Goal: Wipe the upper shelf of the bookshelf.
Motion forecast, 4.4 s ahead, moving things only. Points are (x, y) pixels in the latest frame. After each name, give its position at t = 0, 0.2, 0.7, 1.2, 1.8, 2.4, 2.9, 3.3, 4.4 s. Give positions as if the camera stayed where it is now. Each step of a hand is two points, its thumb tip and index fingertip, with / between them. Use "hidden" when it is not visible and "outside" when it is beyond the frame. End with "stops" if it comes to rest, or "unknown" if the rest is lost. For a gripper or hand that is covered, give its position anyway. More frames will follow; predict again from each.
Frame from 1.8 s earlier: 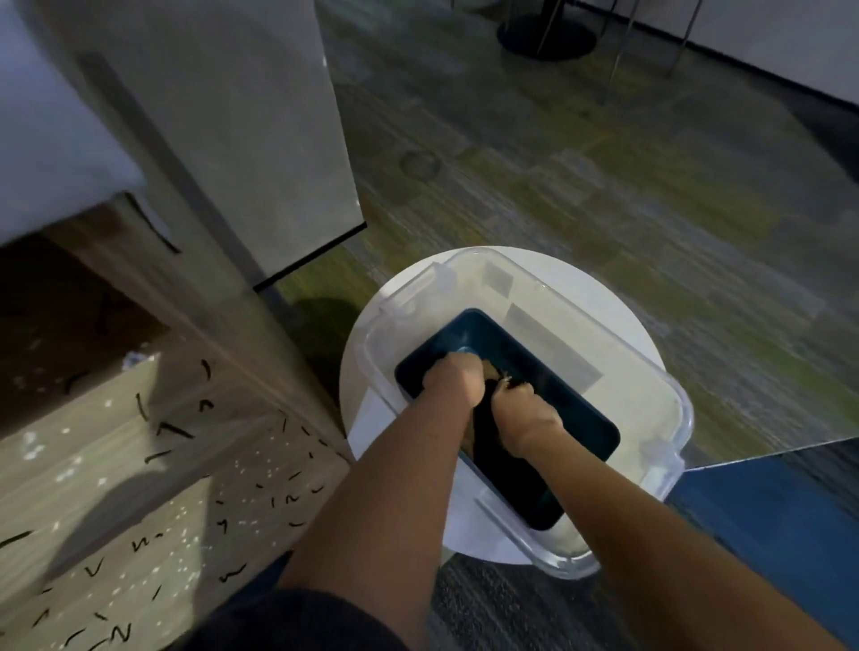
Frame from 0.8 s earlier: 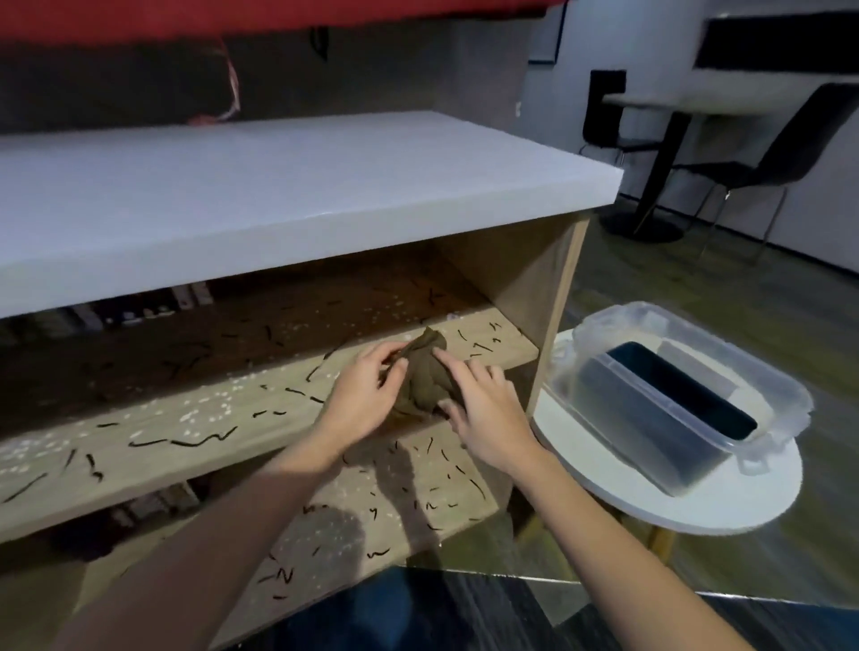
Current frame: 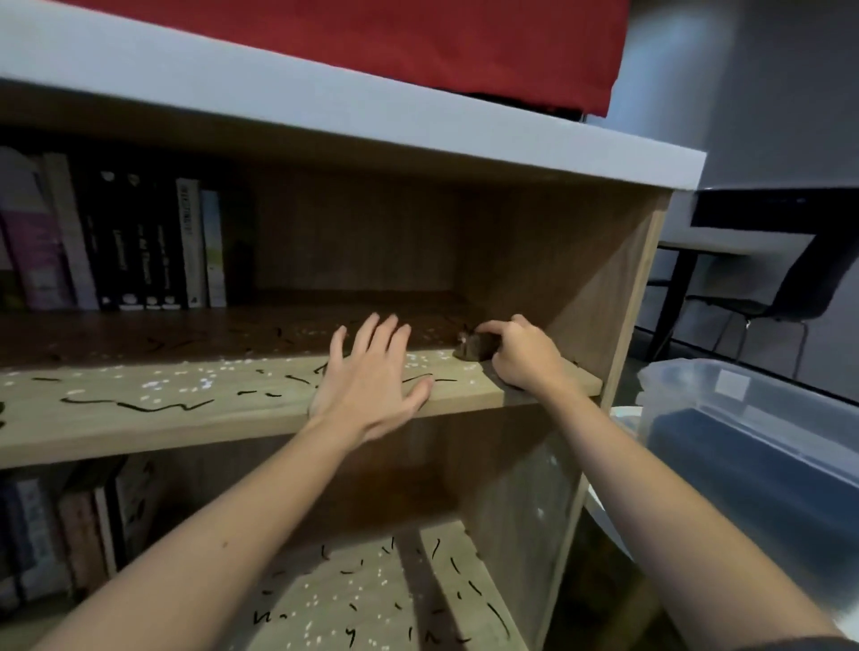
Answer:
olive-brown rag: (476, 346) (479, 314) (505, 315) (474, 340) (465, 336) (406, 376) (364, 398) (394, 323) (309, 406)
left hand: (432, 368)/(409, 316) (432, 367)/(408, 316) (430, 364)/(407, 320) (427, 364)/(406, 320) (416, 353)/(415, 328) (327, 376)/(332, 340) (304, 368)/(309, 340) (298, 357)/(300, 329) (227, 444)/(249, 392)
right hand: (494, 349)/(473, 326) (503, 313)/(474, 295) (519, 323)/(512, 312) (490, 341)/(464, 331) (499, 333)/(463, 311) (433, 373)/(399, 351) (404, 374)/(363, 364) (429, 309)/(393, 299) (352, 388)/(308, 393)

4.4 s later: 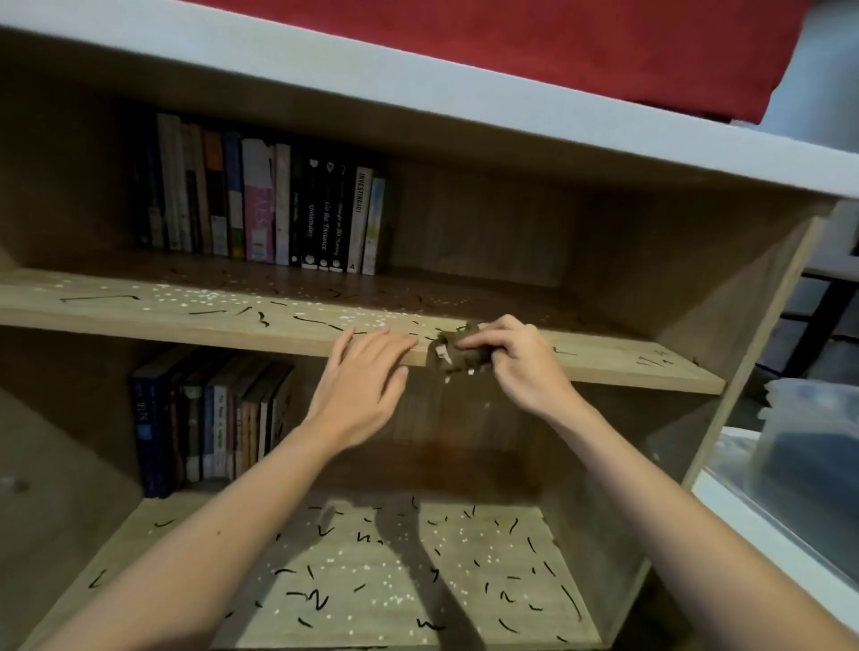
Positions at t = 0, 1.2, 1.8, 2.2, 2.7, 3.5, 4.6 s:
olive-brown rag: (460, 350) (509, 329) (546, 289) (502, 300) (504, 316) (489, 322) (488, 326)
left hand: (411, 362)/(418, 332) (423, 324)/(419, 343) (481, 313)/(464, 300) (474, 305)/(456, 280) (472, 300)/(466, 273) (406, 372)/(414, 320) (403, 369)/(411, 329)
right hand: (496, 342)/(460, 341) (540, 327)/(509, 314) (571, 285)/(548, 266) (512, 298)/(495, 296) (533, 315)/(504, 302) (524, 326)/(493, 306) (511, 359)/(490, 328)

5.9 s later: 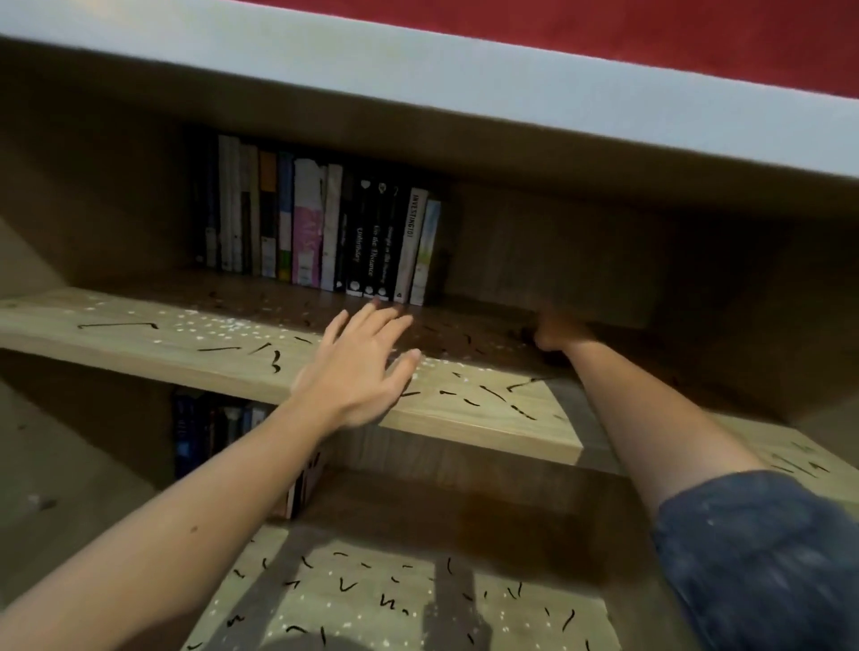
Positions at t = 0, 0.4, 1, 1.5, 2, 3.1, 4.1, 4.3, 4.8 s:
olive-brown rag: (537, 337) (451, 358) (433, 388) (392, 429) (439, 403) (392, 418) (353, 373) (393, 345) (369, 396)
left hand: (418, 345)/(414, 303) (412, 341)/(410, 294) (396, 348)/(411, 321) (325, 427)/(352, 363) (327, 421)/(353, 368) (319, 388)/(348, 357) (292, 325)/(297, 296) (294, 326)/(299, 300) (282, 351)/(304, 329)
right hand: (526, 328)/(531, 326) (466, 350)/(425, 342) (465, 384)/(416, 372) (435, 459)/(388, 410) (463, 457)/(439, 405) (430, 423)/(391, 389) (385, 360)/(336, 358) (424, 342)/(381, 329) (403, 402)/(377, 356)

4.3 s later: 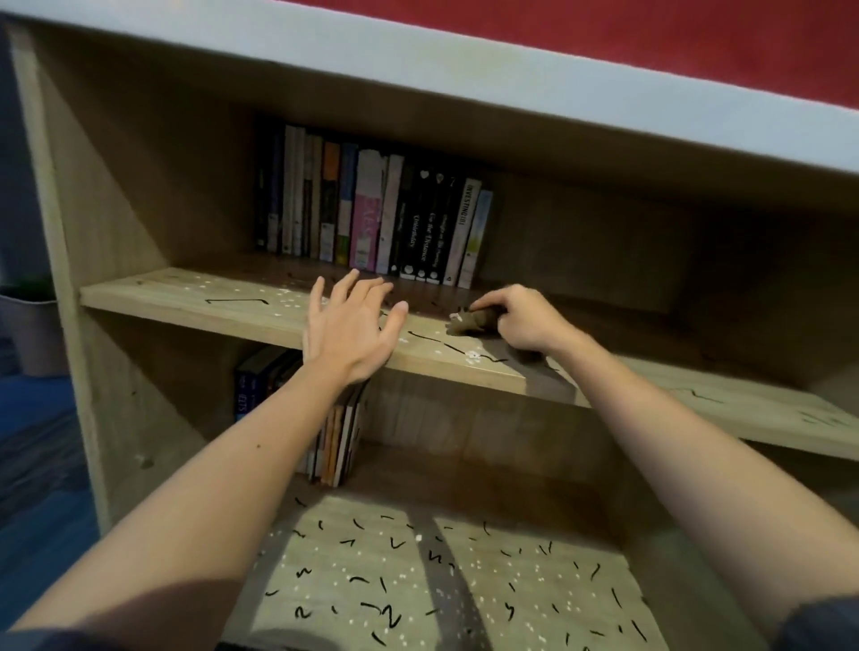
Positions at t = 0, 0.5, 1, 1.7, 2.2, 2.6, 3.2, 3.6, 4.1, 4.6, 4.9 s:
olive-brown rag: (476, 319) (475, 360) (455, 381) (432, 326) (391, 342) (401, 356) (404, 347) (391, 323) (417, 269) (342, 305) (389, 339)
left hand: (404, 301)/(393, 280) (397, 322)/(402, 305) (380, 350)/(393, 316) (359, 311)/(364, 293) (343, 286)/(341, 267) (346, 287)/(345, 270) (341, 342)/(348, 306) (325, 331)/(336, 301) (311, 273)/(309, 254) (305, 269)/(303, 250) (311, 278)/(319, 265)
right hand: (506, 317)/(464, 306) (506, 365)/(480, 326) (482, 423)/(451, 383) (469, 331)/(433, 301) (429, 324)/(384, 332) (434, 341)/(394, 348) (434, 352)/(404, 329) (418, 339)/(384, 309) (439, 272)/(422, 254) (365, 297)/(330, 296) (419, 330)/(374, 331)

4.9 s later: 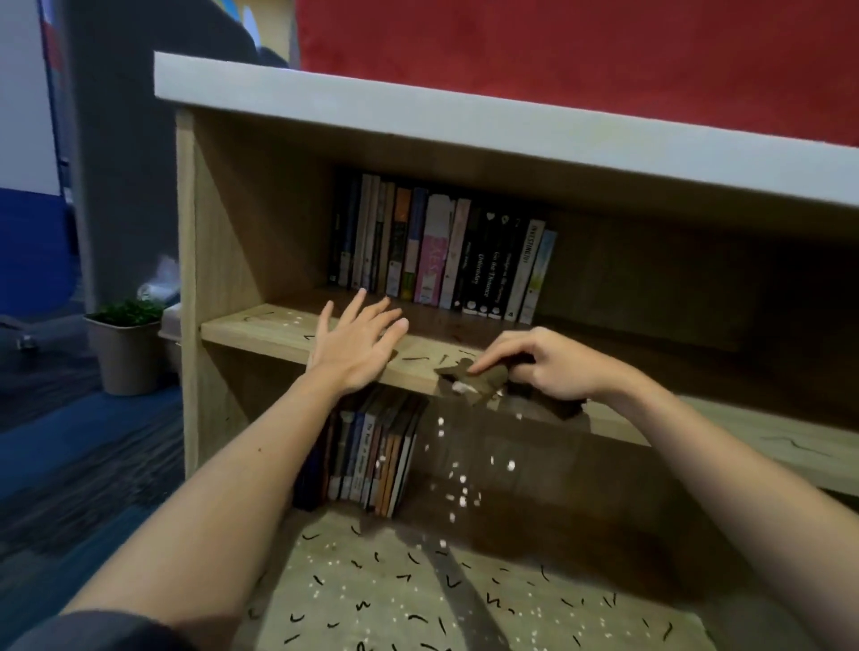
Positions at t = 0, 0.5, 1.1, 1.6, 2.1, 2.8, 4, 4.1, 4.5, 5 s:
olive-brown rag: (478, 378) (505, 365) (491, 378) (476, 396) (475, 372) (474, 360) (354, 316) (357, 333) (371, 338) (388, 391)
left hand: (402, 318)/(404, 304) (428, 389)/(437, 354) (426, 388)/(438, 355) (421, 388)/(435, 354) (419, 387)/(435, 355) (420, 381)/(428, 366) (319, 287)/(315, 268) (315, 287)/(317, 271) (320, 296)/(328, 290) (379, 310)/(389, 300)
right hand: (506, 370)/(465, 371) (538, 373)/(507, 339) (527, 410)/(497, 373) (509, 407)/(475, 368) (507, 386)/(480, 351) (502, 374)/(477, 340) (370, 314)/(341, 311) (379, 333)/(347, 332) (401, 336)/(368, 330) (417, 405)/(384, 377)

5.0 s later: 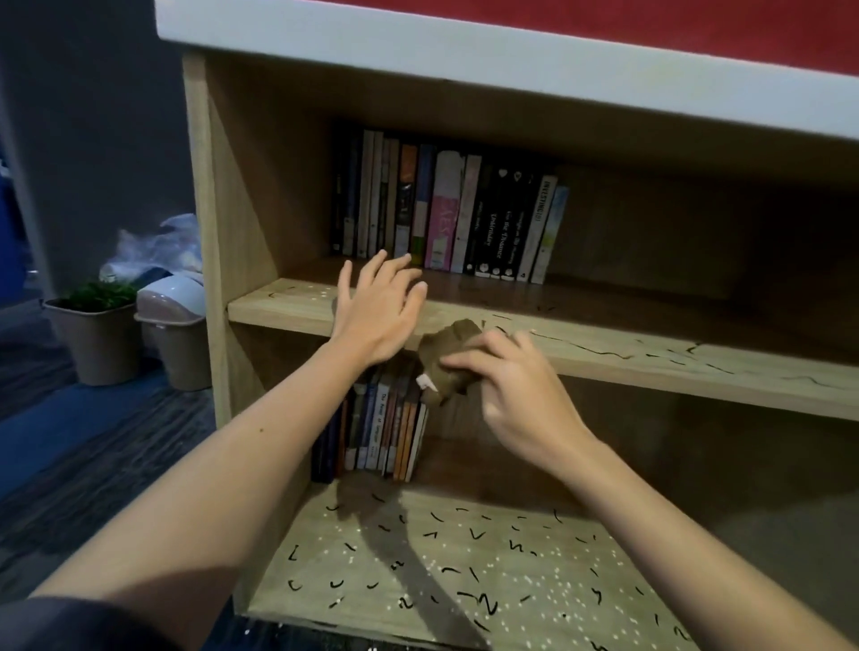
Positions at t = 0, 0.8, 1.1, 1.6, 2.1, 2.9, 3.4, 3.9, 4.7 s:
olive-brown rag: (447, 360) (451, 343) (452, 331) (366, 318) (356, 265) (377, 289) (335, 262) (324, 330) (354, 370)
left hand: (420, 278)/(422, 266) (418, 277)/(420, 268) (355, 279)/(365, 270) (306, 275)/(309, 252) (290, 247)/(292, 212) (282, 331)/(291, 300) (259, 329)/(272, 297) (246, 332)/(255, 299) (287, 318)/(301, 304)
right hand: (479, 372)/(441, 346) (491, 323)/(452, 312) (478, 336)/(452, 304) (397, 306)/(363, 278) (367, 265)/(361, 260) (403, 282)/(360, 275) (359, 257)/(331, 239) (365, 322)/(321, 333) (398, 386)/(363, 356)

